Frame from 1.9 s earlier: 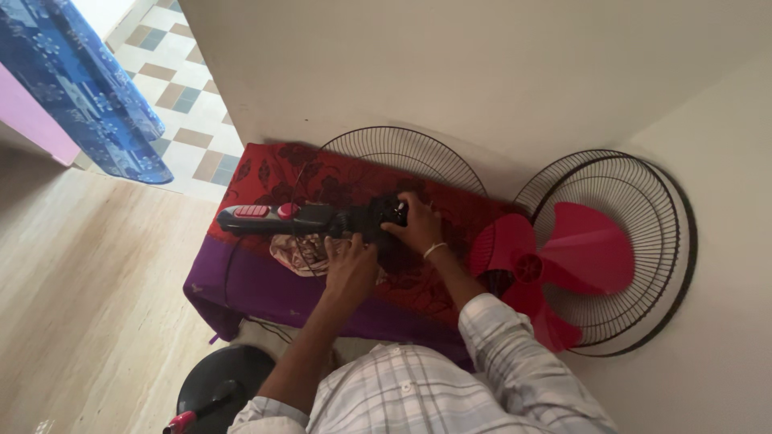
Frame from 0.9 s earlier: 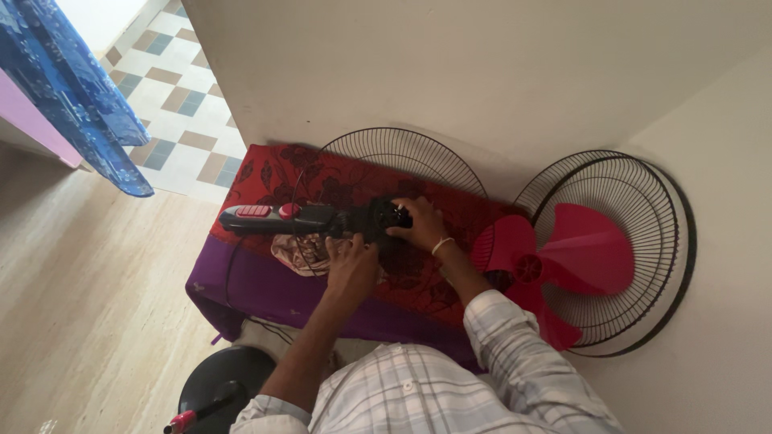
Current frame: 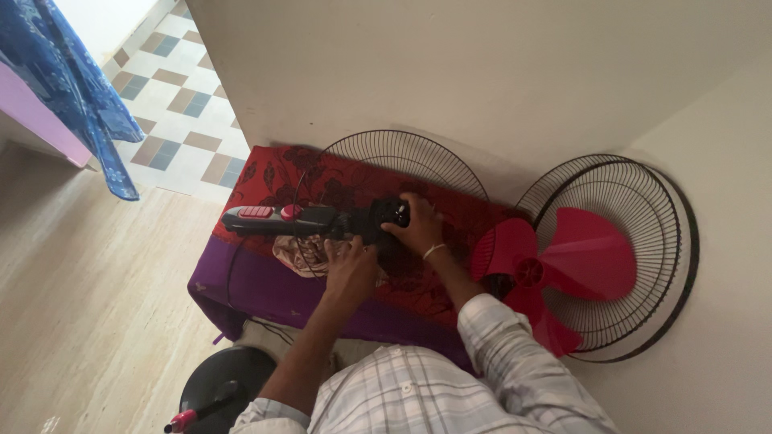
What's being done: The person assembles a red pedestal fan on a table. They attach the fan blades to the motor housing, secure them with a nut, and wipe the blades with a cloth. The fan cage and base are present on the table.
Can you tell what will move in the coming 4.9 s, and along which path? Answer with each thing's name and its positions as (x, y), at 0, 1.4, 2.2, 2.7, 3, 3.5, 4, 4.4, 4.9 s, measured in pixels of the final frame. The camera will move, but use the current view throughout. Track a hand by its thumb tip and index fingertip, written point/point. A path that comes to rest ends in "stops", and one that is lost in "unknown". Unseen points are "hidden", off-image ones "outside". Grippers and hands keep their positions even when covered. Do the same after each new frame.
left hand: (371, 267)/(371, 250) (371, 266)/(369, 255) (370, 266)/(369, 254) (372, 265)/(368, 254) (372, 267)/(368, 253) (369, 266)/(368, 255) (442, 255)/(445, 255) (480, 281)/(484, 274) (467, 293)/(466, 289)
right hand: (383, 227)/(402, 199) (393, 235)/(399, 208) (384, 228)/(408, 213) (384, 226)/(410, 215) (384, 224)/(409, 217) (395, 230)/(415, 208) (520, 285)/(531, 276) (532, 316)/(554, 299) (524, 295)/(547, 274)

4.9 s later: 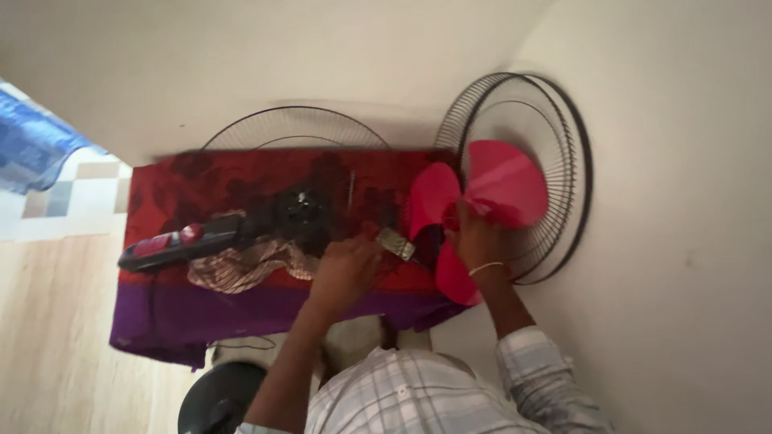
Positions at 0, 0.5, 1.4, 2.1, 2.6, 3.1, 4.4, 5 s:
red three-blade fan propeller: (460, 215) (454, 218) (453, 209) (475, 175) (444, 138) (380, 132) (300, 181) (274, 183)
left hand: (377, 257)/(376, 253) (367, 269)/(368, 259) (348, 266)/(357, 253) (349, 265)/(351, 256) (345, 262)/(343, 254) (299, 251)/(301, 246) (229, 232)/(253, 208) (251, 250)/(246, 208)
right hand: (448, 234)/(462, 206) (438, 233)/(451, 201) (443, 233)/(447, 198) (458, 204)/(467, 156) (413, 156)/(439, 106) (345, 169)/(377, 94) (276, 229)/(283, 147) (260, 229)/(260, 153)

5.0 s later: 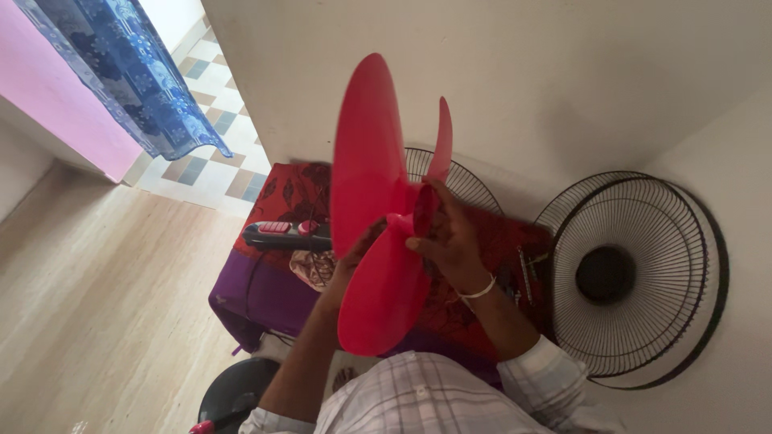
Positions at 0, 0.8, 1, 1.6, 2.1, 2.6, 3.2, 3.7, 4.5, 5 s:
red three-blade fan propeller: (410, 207) (348, 231) (346, 234) (346, 231) (353, 236) (356, 228) (372, 226) (393, 227) (398, 227) (398, 213)
left hand: (387, 259)/(390, 222) (347, 264)/(344, 236) (345, 267)/(341, 232) (337, 278)/(329, 241) (332, 259)/(336, 232) (354, 258)/(355, 223) (379, 252)/(358, 204) (402, 249)/(393, 206) (402, 247)/(403, 205) (408, 221)/(394, 191)
right hand: (406, 245)/(425, 181) (357, 264)/(364, 220) (354, 267)/(360, 223) (362, 264)/(363, 250) (366, 267)/(368, 245) (372, 259)/(375, 235) (391, 249)/(384, 238) (410, 263)/(403, 252) (410, 271)/(396, 262) (436, 228)/(420, 223)

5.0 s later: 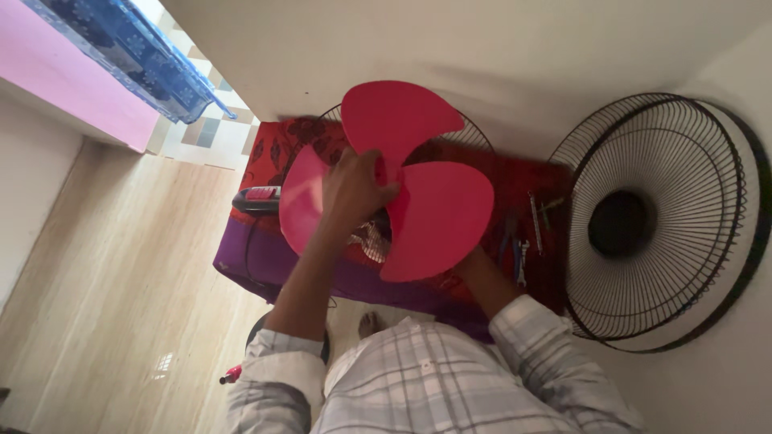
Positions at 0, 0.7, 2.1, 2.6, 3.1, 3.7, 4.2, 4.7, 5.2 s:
red three-blade fan propeller: (384, 177) (389, 180) (386, 185) (385, 187) (385, 191) (384, 194) (386, 195) stops
left hand: (395, 186)/(378, 152) (404, 186)/(390, 163) (412, 189)/(391, 166) (405, 190)/(391, 174) (402, 202)/(392, 173) (401, 204)/(389, 176) (402, 207)/(390, 174) (402, 214)/(389, 179) (379, 201)/(373, 175)
right hand: (430, 190)/(415, 183) (437, 183)/(419, 177) (478, 207)/(473, 195) (472, 207)/(478, 190) (467, 226)/(487, 204) (466, 232)/(487, 199) (467, 234)/(483, 200) (469, 230)/(486, 202) (483, 229)/(489, 207)

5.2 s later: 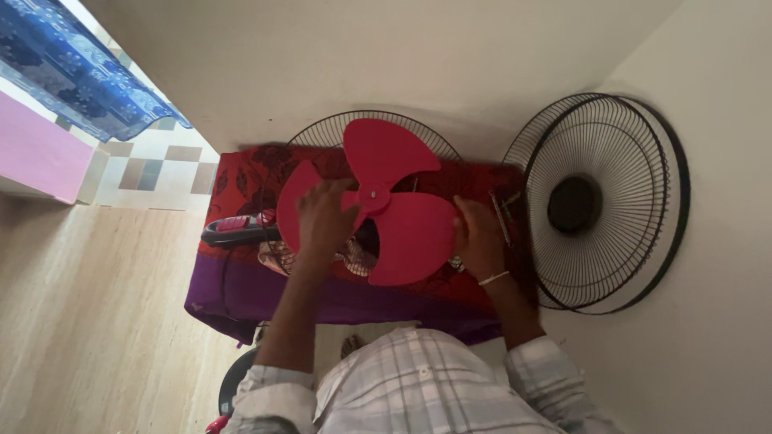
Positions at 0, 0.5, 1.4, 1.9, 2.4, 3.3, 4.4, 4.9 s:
black blade cap nut: hidden hidden hidden hidden (460, 170) (437, 194) hidden (402, 208)
beige and red patterned cloth: (280, 258) (280, 258) (280, 258) (280, 258) (280, 258) (314, 260) (393, 229) (353, 235)
left hand: (357, 208)/(348, 183) (374, 230)/(374, 208) (351, 226)/(353, 218) (310, 227)/(312, 218) (253, 239)/(253, 230) (292, 263)/(286, 252) (392, 232)/(379, 210) (343, 210)/(334, 211)
right hand: (455, 218)/(457, 199) (508, 237)/(505, 232) (445, 241)/(448, 241) (471, 226)/(471, 222) (462, 177)/(465, 162) (458, 189)/(442, 181) (414, 210)/(393, 207) (421, 211)/(407, 197)

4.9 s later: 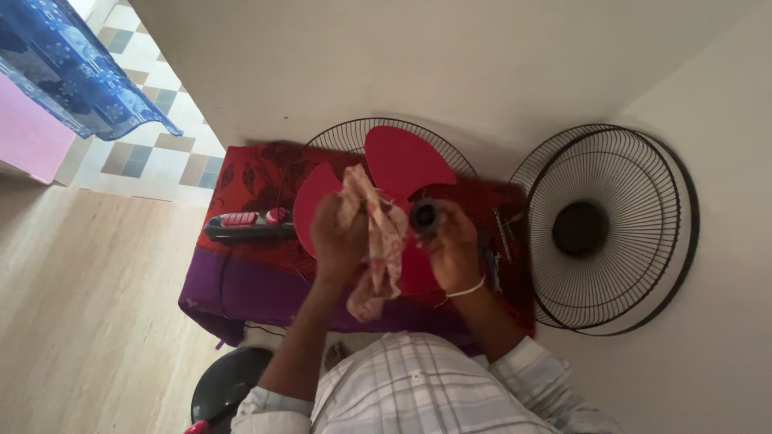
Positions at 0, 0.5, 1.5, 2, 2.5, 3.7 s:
black blade cap nut: (423, 217) (426, 214) (369, 196) (387, 204) (372, 206) (293, 231)
beige and red patterned cloth: (374, 239) (403, 261) (414, 240) (412, 232) (400, 254) (399, 210)
left hand: (364, 212)/(355, 213) (392, 228)/(401, 210) (357, 202)/(353, 199) (380, 218)/(375, 217) (363, 210)/(355, 218) (284, 220)/(285, 213)
right hand: (443, 222)/(429, 206) (445, 218)/(434, 203) (411, 235)/(414, 219) (404, 239)/(399, 209) (401, 239)/(397, 209) (421, 197)/(425, 182)

